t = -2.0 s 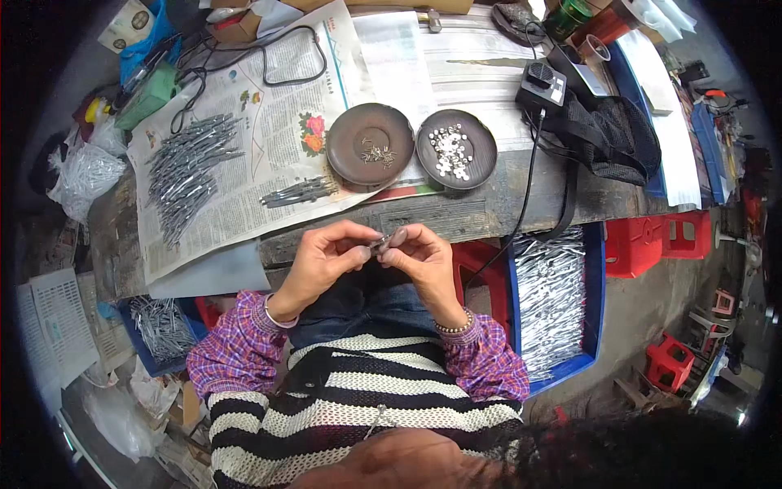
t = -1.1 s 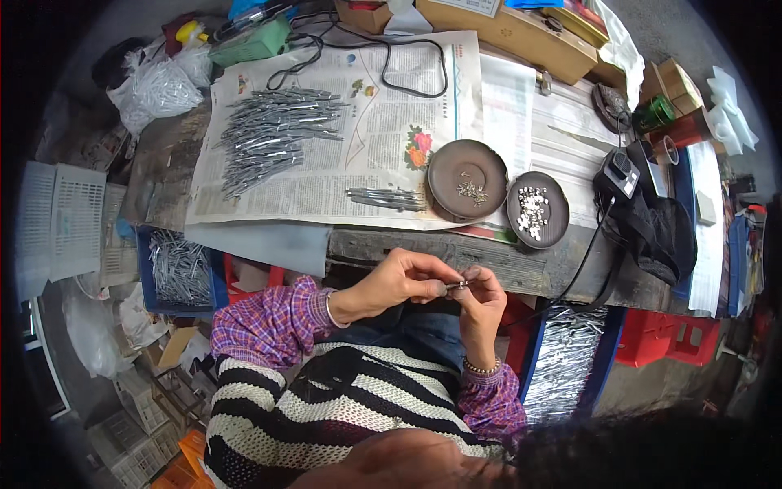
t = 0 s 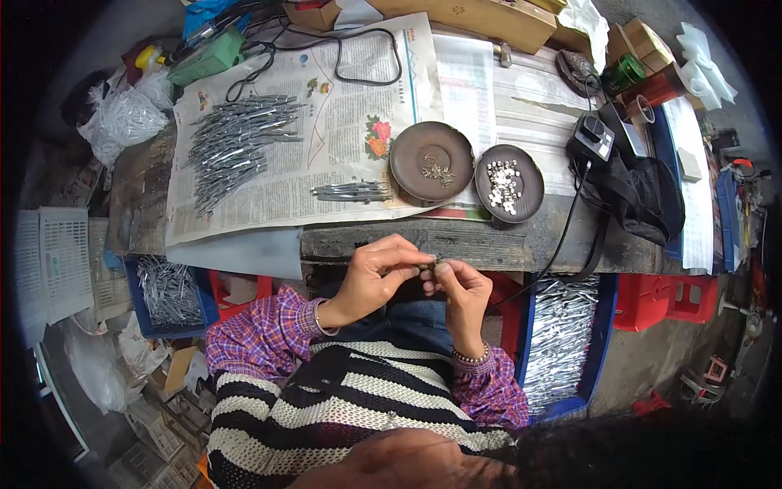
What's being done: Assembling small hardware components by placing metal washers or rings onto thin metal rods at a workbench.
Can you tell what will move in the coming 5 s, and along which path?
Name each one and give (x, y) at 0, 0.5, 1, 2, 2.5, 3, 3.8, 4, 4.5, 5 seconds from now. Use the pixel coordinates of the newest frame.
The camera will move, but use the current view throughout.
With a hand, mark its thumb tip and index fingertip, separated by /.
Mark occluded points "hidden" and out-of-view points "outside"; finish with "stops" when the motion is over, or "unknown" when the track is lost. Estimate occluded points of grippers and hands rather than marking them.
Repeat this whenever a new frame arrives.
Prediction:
thin metal rod tool: (426, 267) (428, 265) (429, 261) (425, 266) (425, 268) (426, 273) (424, 270) (424, 271) (424, 267) (374, 184)
left hand: (413, 271)/(429, 258) (417, 271)/(429, 258) (415, 268)/(428, 256) (415, 272)/(429, 260) (416, 273)/(429, 263) (417, 277)/(433, 267) (417, 275)/(433, 264) (418, 276)/(431, 266) (416, 272)/(428, 260) (366, 192)/(380, 177)
right hand: (440, 267)/(431, 265) (433, 268)/(433, 265) (433, 264)/(438, 251) (434, 269)/(439, 265) (442, 269)/(437, 272) (441, 271)/(438, 275) (436, 271)/(441, 270) (437, 272)/(430, 283) (435, 271)/(431, 267) (434, 273)/(430, 269)

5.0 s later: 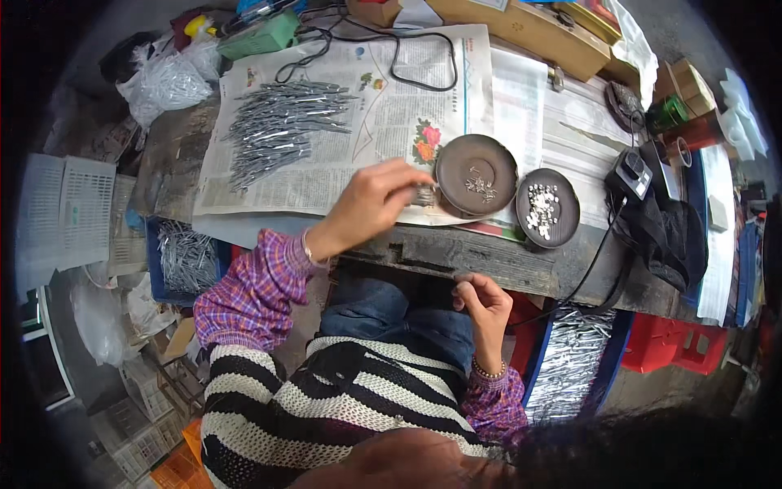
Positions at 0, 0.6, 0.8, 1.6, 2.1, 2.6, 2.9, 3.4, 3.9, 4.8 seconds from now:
thin metal rod tool: (418, 187) (395, 178) stops
thin metal rod tool: hidden hidden hidden (457, 286) (479, 278) (476, 278) (474, 277) (472, 272) (465, 273) (460, 281)
left hand: (409, 194)/(425, 182) (343, 139)/(346, 134) (347, 141)/(350, 138) (456, 285)/(463, 281) (443, 211)/(469, 191) (441, 205)/(449, 198) (439, 202)/(445, 196) (450, 253)/(451, 246) (459, 270)/(460, 262) (455, 280)/(458, 271)
right hand: (462, 284)/(459, 280) (457, 282)/(454, 279) (457, 284)/(453, 278) (454, 295)/(449, 284) (484, 283)/(468, 269) unknown

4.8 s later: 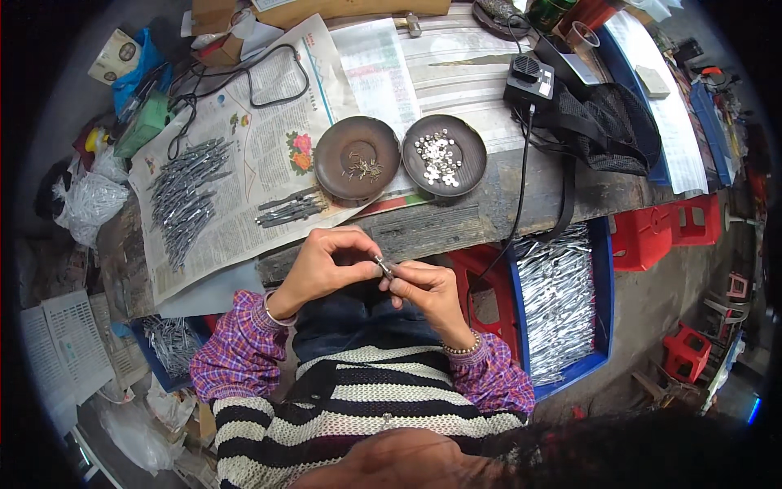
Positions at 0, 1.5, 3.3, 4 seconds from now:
thin metal rod tool: (384, 268) (365, 256) (385, 260) (385, 259)
left hand: (376, 269)/(376, 259) (361, 263)/(364, 252) (376, 266)/(386, 253) (374, 266)/(386, 252)
right hand: (391, 285)/(380, 271) (450, 202)/(450, 188) (396, 262)/(396, 252) (399, 260)/(392, 255)

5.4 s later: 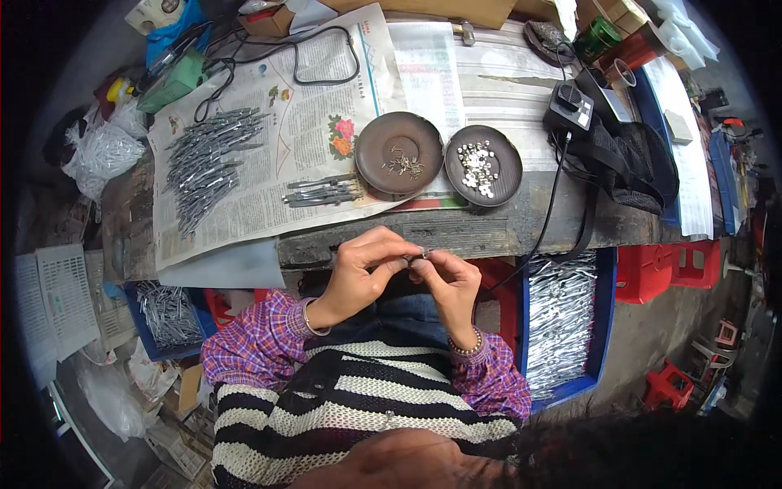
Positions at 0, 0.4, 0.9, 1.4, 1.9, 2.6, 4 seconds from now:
left hand: (402, 261)/(415, 250) (397, 258)/(407, 247) (398, 261)/(411, 249) (399, 262)/(413, 250) (397, 266)/(411, 254) (395, 269)/(407, 255) (294, 174)/(302, 160)
right hand: (419, 262)/(417, 256) (432, 253)/(430, 243) (425, 254)/(427, 240) (428, 255)/(428, 253) (420, 259)/(416, 261) (413, 268)/(411, 269) (408, 270)/(404, 268)

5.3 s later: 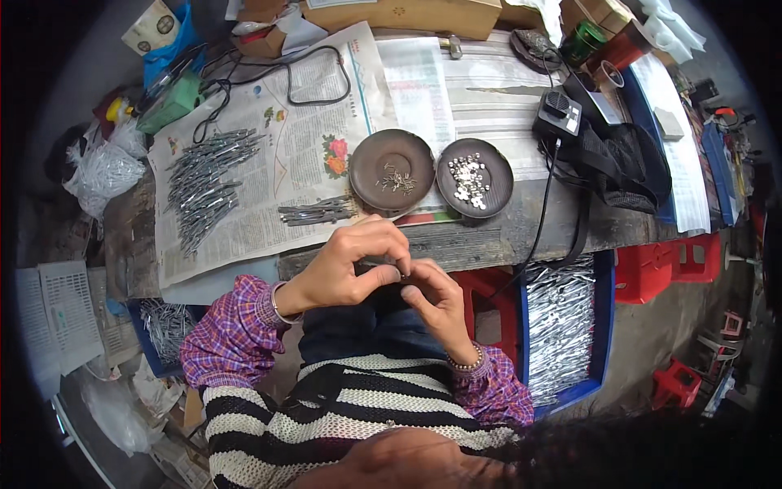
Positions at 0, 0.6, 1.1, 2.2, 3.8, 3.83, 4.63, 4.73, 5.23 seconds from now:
thin metal rod tool: (402, 276) (429, 263) (424, 264) (410, 264) (400, 277) stops
left hand: (393, 278)/(400, 271) (357, 204)/(380, 181) (358, 205)/(362, 196) (388, 262)/(395, 248) (390, 274)/(388, 255) (391, 274)/(388, 255) (387, 275)/(382, 259) stops
right hand: (400, 293)/(398, 271) (433, 270)/(413, 265) (427, 271)/(408, 266) (413, 281)/(410, 257) (406, 291)/(398, 274) stops

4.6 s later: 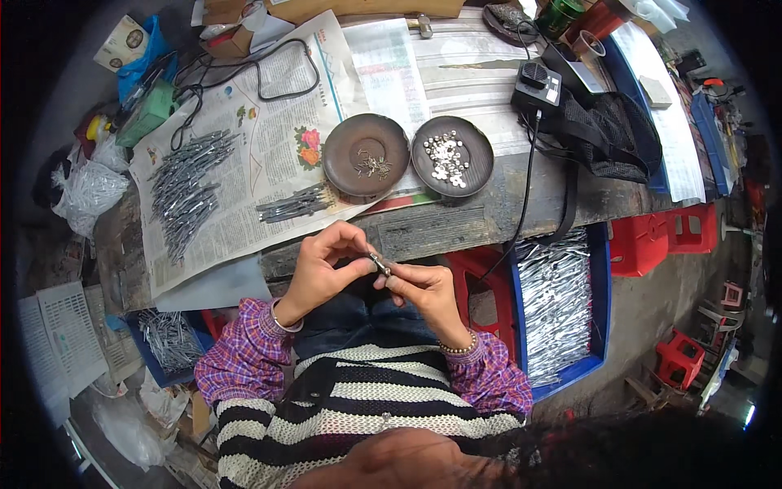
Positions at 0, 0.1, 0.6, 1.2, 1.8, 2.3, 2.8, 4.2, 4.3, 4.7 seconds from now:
thin metal rod tool: (380, 265) (380, 265) (379, 265) (368, 266) (363, 260) (382, 256) (368, 270) (350, 260) (355, 258) (373, 260)
left hand: (369, 264)/(362, 248) (370, 264)/(362, 248) (368, 263)/(358, 249) (361, 262)/(362, 252) (358, 262)/(358, 255) (373, 265)/(378, 251) (358, 277)/(365, 266) (344, 269)/(351, 256) (348, 267)/(354, 255) (365, 266)/(373, 255)
right hand: (387, 281)/(379, 263) (387, 281)/(379, 262) (387, 281)/(378, 265) (385, 280)/(378, 260) (464, 204)/(466, 188) (400, 258)/(395, 251) (382, 271)/(375, 263) (355, 260)/(357, 257) (360, 258)/(360, 256) (383, 259)/(377, 263)

